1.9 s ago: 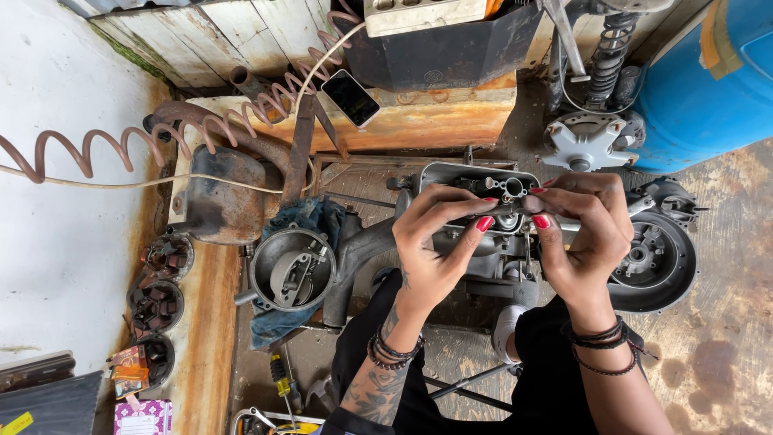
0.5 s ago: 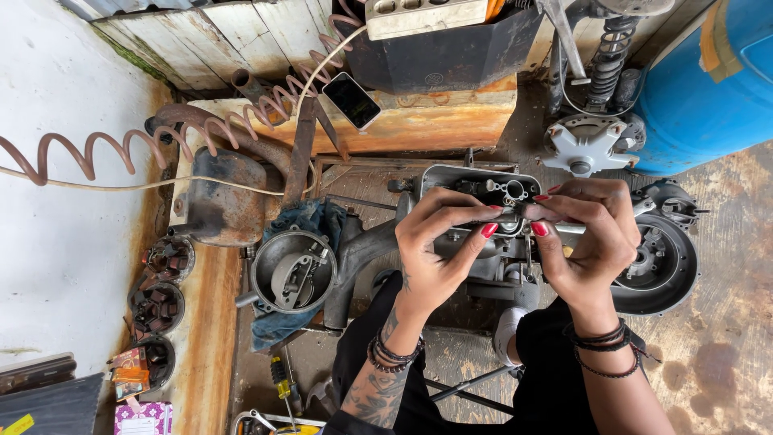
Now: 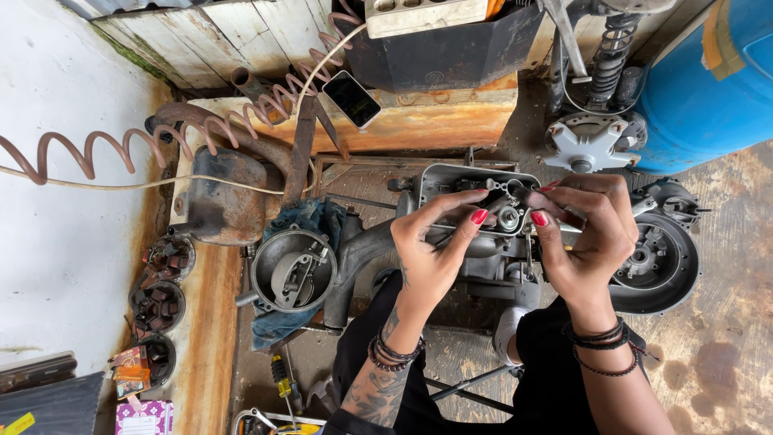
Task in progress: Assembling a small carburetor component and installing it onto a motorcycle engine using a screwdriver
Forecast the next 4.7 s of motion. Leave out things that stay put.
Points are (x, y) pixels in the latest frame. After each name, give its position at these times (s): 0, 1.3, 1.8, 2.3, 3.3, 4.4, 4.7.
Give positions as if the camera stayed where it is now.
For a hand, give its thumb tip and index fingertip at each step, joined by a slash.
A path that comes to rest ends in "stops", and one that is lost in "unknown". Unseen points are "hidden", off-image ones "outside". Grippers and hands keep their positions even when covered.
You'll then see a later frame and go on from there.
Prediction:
small metal screw with spring: (486, 203) (485, 226) (463, 240) (464, 239) (482, 214) (469, 234) (470, 237)
thin reddish-brown file: (540, 203) (530, 225) (498, 236) (494, 234) (509, 214) (498, 232) (509, 217)
left hand: (481, 211)/(481, 195) (480, 220)/(499, 196) (392, 228)/(489, 200) (389, 222)/(488, 204) (481, 223)/(499, 185) (439, 217)/(489, 197) (439, 217)/(490, 199)
right hand: (539, 203)/(548, 194) (523, 226)/(538, 217) (496, 244)/(507, 231) (497, 241)/(504, 226) (512, 222)/(517, 205) (501, 237)/(506, 222) (516, 224)/(519, 210)

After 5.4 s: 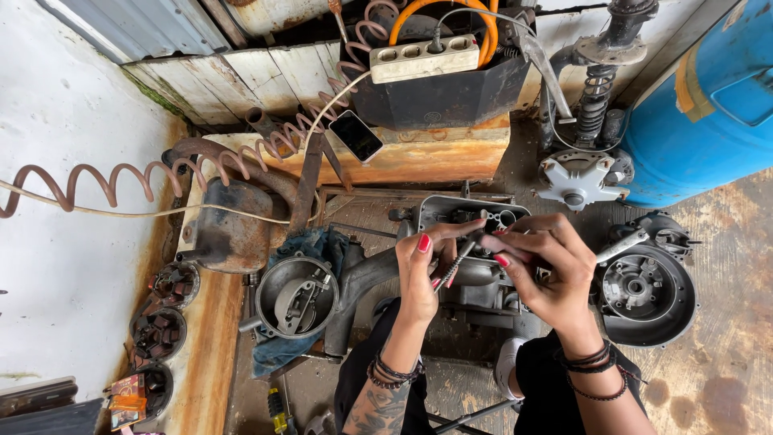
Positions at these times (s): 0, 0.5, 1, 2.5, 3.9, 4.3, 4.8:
small metal screw with spring: (459, 257) (459, 257) (464, 253) (426, 211) (410, 251) (420, 248) (447, 234)
thin reddish-brown file: (494, 243) (489, 247) (494, 245) (536, 192) (536, 235) (658, 212) (562, 230)
left hand: (425, 236)/(476, 224) (425, 236)/(476, 222) (451, 236)/(480, 220) (421, 217)/(428, 203) (428, 245)/(417, 252) (437, 241)/(432, 252) (467, 221)/(470, 219)
right hand: (498, 250)/(499, 237) (497, 255)/(495, 242) (498, 251)/(504, 239) (547, 219)/(541, 201) (546, 252)/(551, 249) (613, 233)/(600, 228) (558, 260)/(559, 255)

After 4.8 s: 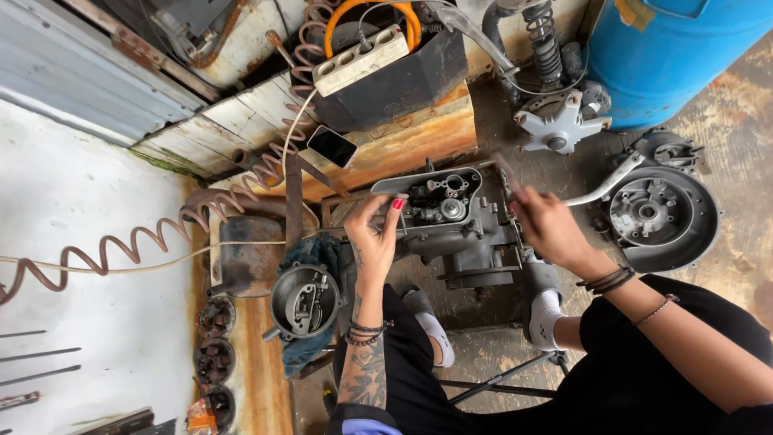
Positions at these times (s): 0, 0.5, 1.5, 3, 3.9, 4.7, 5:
small metal screw with spring: (384, 214) (432, 195) (372, 211) hidden (453, 167) (452, 173) hidden
thin reddish-brown file: (511, 180) (483, 246) (478, 203) (599, 208) hidden hidden hidden
large yellow and black screwdriver: (542, 228) (542, 228) (542, 228) (542, 228) (539, 231) (617, 202) (608, 154)
left hand: (397, 198)/(401, 195) (411, 185)/(414, 178) (345, 199)/(360, 200) (455, 168)/(455, 161) (461, 164)/(446, 168) (450, 174)/(449, 168) (451, 165)/(443, 140)
right hand: (514, 209)/(515, 204) (530, 248)/(517, 238) (496, 226)/(504, 229) (572, 208)/(575, 204) (520, 230)/(531, 204) (610, 199)/(621, 187) (637, 129)/(613, 124)

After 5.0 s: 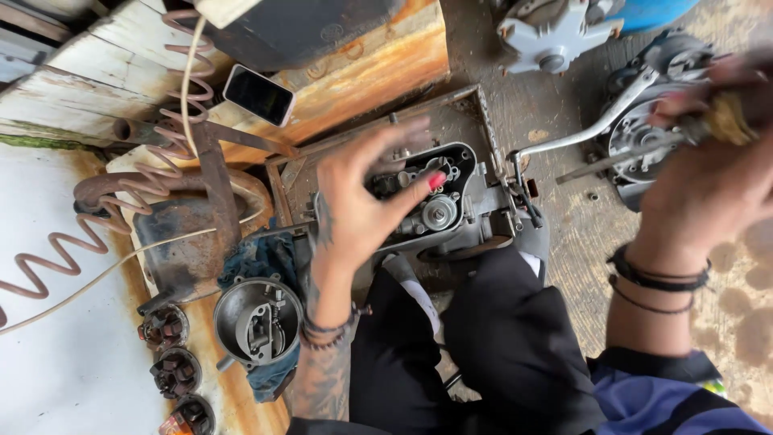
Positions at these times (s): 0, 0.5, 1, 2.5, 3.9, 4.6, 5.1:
large yellow and black screwdriver: (694, 127) (429, 74) (494, 94) (593, 87) (586, 94) (500, 91) (510, 128)
left hand: (442, 169)/(425, 128) (474, 148)/(463, 130) (484, 148)/(477, 124) (451, 169)/(451, 144) (447, 171)/(448, 137) (454, 168)/(451, 137) (470, 160)/(463, 145)
right hand: outside/(726, 82) (380, 113)/outside (499, 118)/(516, 23) (613, 109)/(660, 12) (610, 121)/(615, 53) (510, 128)/(537, 13) (528, 169)/(551, 62)

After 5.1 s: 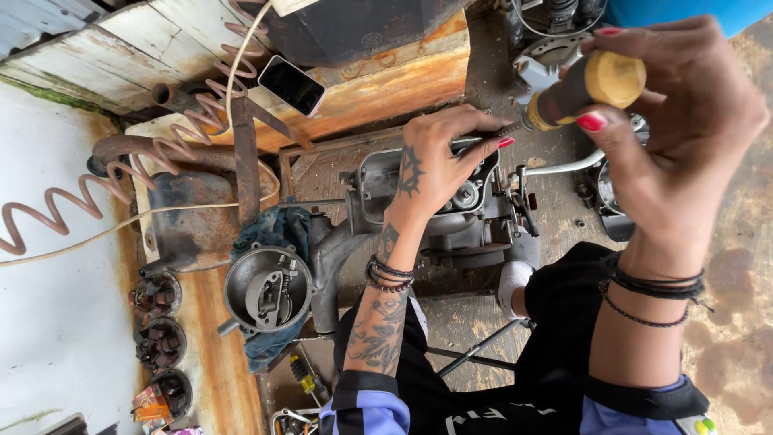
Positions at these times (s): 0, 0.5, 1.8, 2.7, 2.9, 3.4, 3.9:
large yellow and black screwdriver: (574, 94) (594, 85) (547, 76) (563, 72) (562, 74) (567, 83) (553, 82)
right hand: (594, 113)/(614, 46) (593, 93)/(602, 50) (565, 64)/(564, 39) (553, 64)/(586, 23) (554, 48)/(570, 19) (577, 59)/(584, 40) (595, 79)/(562, 45)

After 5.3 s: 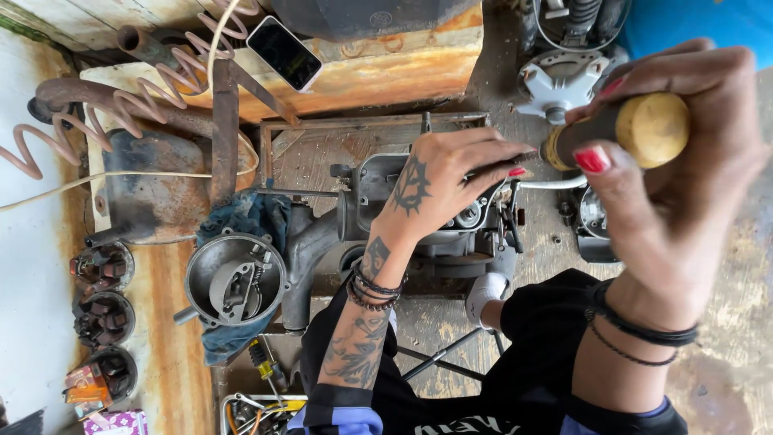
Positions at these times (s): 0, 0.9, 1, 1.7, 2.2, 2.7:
large yellow and black screwdriver: (604, 137) (602, 143) (613, 154) (653, 120) (652, 145) (663, 133)
right hand: (600, 151)/(630, 91) (650, 167)/(638, 51) (602, 178)/(615, 109) (675, 143)/(639, 71) (686, 161)/(611, 86) (727, 146)/(621, 83)

